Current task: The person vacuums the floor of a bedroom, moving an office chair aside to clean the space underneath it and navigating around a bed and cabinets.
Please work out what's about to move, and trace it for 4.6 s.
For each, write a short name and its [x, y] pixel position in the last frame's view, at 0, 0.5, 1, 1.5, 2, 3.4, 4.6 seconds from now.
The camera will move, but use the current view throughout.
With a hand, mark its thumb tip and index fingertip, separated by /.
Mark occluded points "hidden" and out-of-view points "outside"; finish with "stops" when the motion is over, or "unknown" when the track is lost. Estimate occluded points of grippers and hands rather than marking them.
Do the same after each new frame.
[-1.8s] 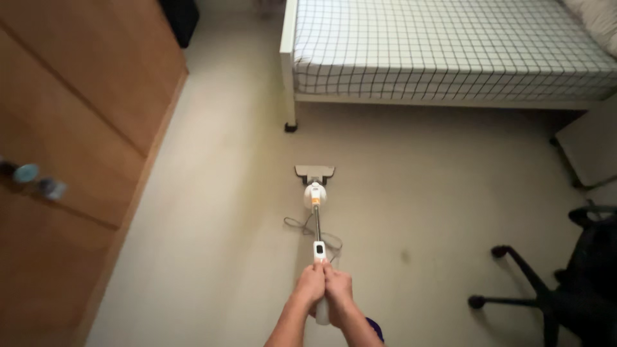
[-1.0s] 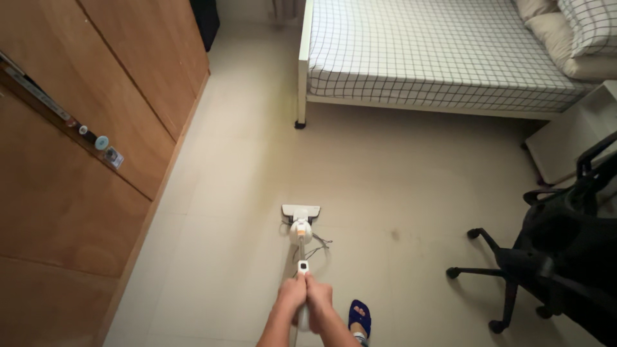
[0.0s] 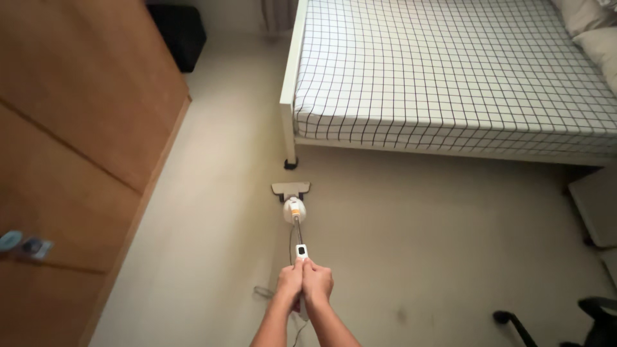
white stick vacuum cleaner: [295, 213] [296, 200] [293, 215] [312, 246] [342, 215] [523, 171] [590, 167]
left hand: [300, 258]/[305, 271] [307, 252]/[314, 266] [304, 261]/[309, 278] [287, 282]/[283, 294] [297, 218]/[283, 224] [464, 166]/[443, 170] [526, 174]/[504, 186]
right hand: [307, 260]/[307, 263] [317, 250]/[315, 255] [311, 266]/[308, 274] [291, 291]/[285, 296] [306, 224]/[293, 234] [460, 178]/[443, 181] [527, 181]/[508, 176]

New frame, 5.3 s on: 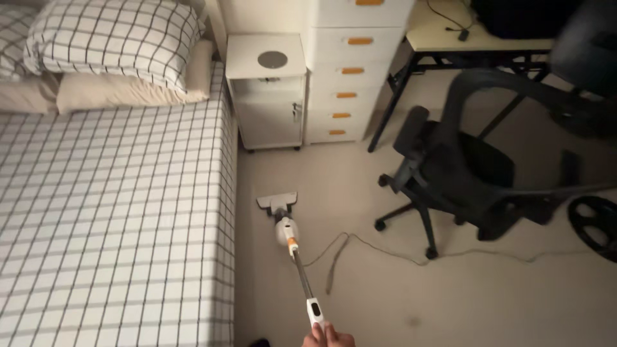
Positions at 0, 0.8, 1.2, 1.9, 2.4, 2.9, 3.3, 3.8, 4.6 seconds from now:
white stick vacuum cleaner: [290, 239] [313, 231] [310, 188] [317, 177] [344, 193] [354, 168] [355, 152] [362, 156] [360, 179]
left hand: [320, 308]/[321, 324] [333, 306]/[331, 323] [310, 256]/[326, 273] [323, 235]/[334, 257] [359, 256]/[363, 278] [372, 223]/[378, 243] [368, 199]/[377, 218] [380, 204]/[392, 222] [361, 231]/[363, 252]
right hand: [318, 308]/[311, 319] [336, 307]/[328, 306] [318, 257]/[315, 249] [333, 235]/[338, 239] [366, 263]/[368, 268] [383, 224]/[376, 231] [377, 202]/[373, 213] [391, 207]/[390, 213] [368, 242]/[359, 255]

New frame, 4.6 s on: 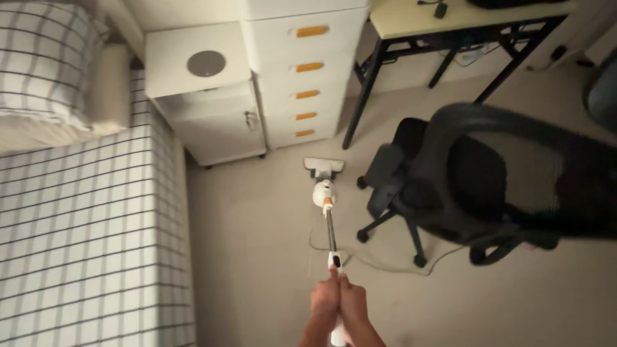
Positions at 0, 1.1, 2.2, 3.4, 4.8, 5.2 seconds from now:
white stick vacuum cleaner: [327, 200] outside [387, 312] outside [211, 256] [195, 211]
left hand: [332, 268]/[337, 287] outside outside outside [237, 324]/[244, 346] [219, 279]/[233, 302]
right hand: [342, 276]/[333, 292] outside outside outside [246, 334]/[247, 345] [234, 286]/[230, 299]

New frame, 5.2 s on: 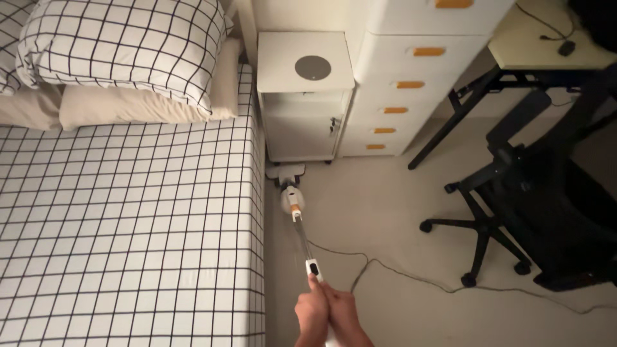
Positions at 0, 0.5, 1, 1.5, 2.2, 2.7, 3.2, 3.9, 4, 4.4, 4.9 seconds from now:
white stick vacuum cleaner: [294, 206] [297, 212] [342, 258] [447, 336] outside [517, 343] [564, 337] outside outside outside outside
left hand: [311, 275]/[316, 300] [313, 281]/[312, 307] [363, 337]/outside outside outside outside outside outside outside outside outside
right hand: [324, 284]/[318, 296] [324, 292]/[323, 300] outside outside outside outside outside outside outside outside outside

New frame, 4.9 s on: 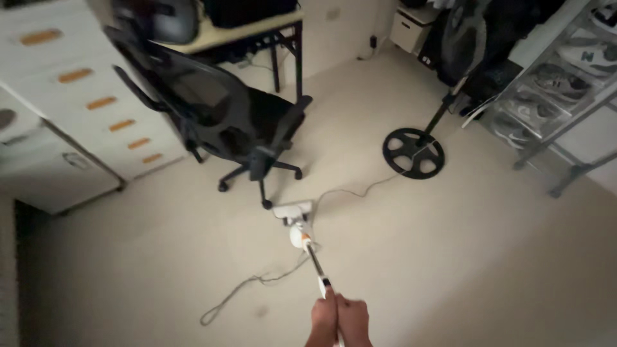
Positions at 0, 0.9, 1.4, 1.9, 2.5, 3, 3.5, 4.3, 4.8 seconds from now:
white stick vacuum cleaner: [304, 238] [316, 166] [325, 190] [336, 206] [265, 254] [266, 287] [266, 274] [257, 214] [247, 210]
black mesh office chair: [229, 118] [229, 118] [229, 118] [229, 118] [229, 118] [229, 118] [229, 118] [218, 97] [211, 86]
left hand: [328, 285]/[336, 304] [345, 206]/[355, 221] [360, 229]/[364, 245] [361, 249]/[365, 264] [284, 314]/[287, 331] outside [279, 338]/outside [264, 259]/[264, 270] unknown
right hand: [338, 295]/[336, 308] [356, 206]/[354, 220] [370, 233]/[369, 241] [369, 254]/[365, 264] [293, 320]/[294, 329] outside outside [255, 257]/[249, 263] unknown

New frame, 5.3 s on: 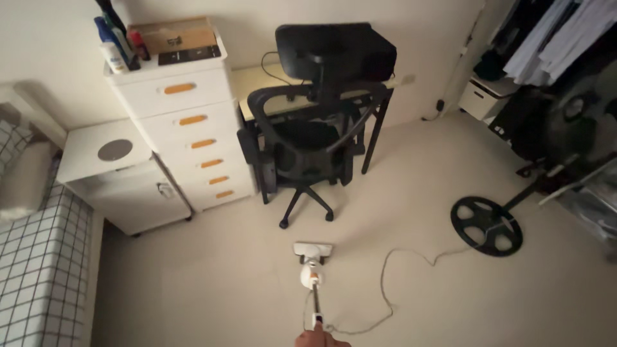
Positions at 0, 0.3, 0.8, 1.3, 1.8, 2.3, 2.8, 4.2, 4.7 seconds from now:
white stick vacuum cleaner: [313, 278] [294, 292] [295, 258] [298, 240] [319, 239] [319, 222] [311, 199] [300, 263] [261, 246]
black mesh office chair: [308, 147] [308, 147] [308, 147] [319, 140] [320, 138] [323, 137] [323, 131] [322, 136] [322, 136]
left hand: [330, 327]/[321, 319] outside/[300, 336] [295, 306]/[293, 324] [307, 290]/[306, 310] [329, 291]/[327, 311] [329, 271]/[333, 291] [329, 245]/[333, 263] [314, 318]/[314, 336] [282, 308]/[295, 315]
right hand: [315, 326]/[308, 335] [307, 343]/outside [304, 317]/[298, 325] [316, 298]/[309, 308] [336, 303]/[332, 314] [338, 280]/[332, 292] [338, 247]/[330, 258] [312, 332]/[305, 343] [290, 299]/[289, 313]

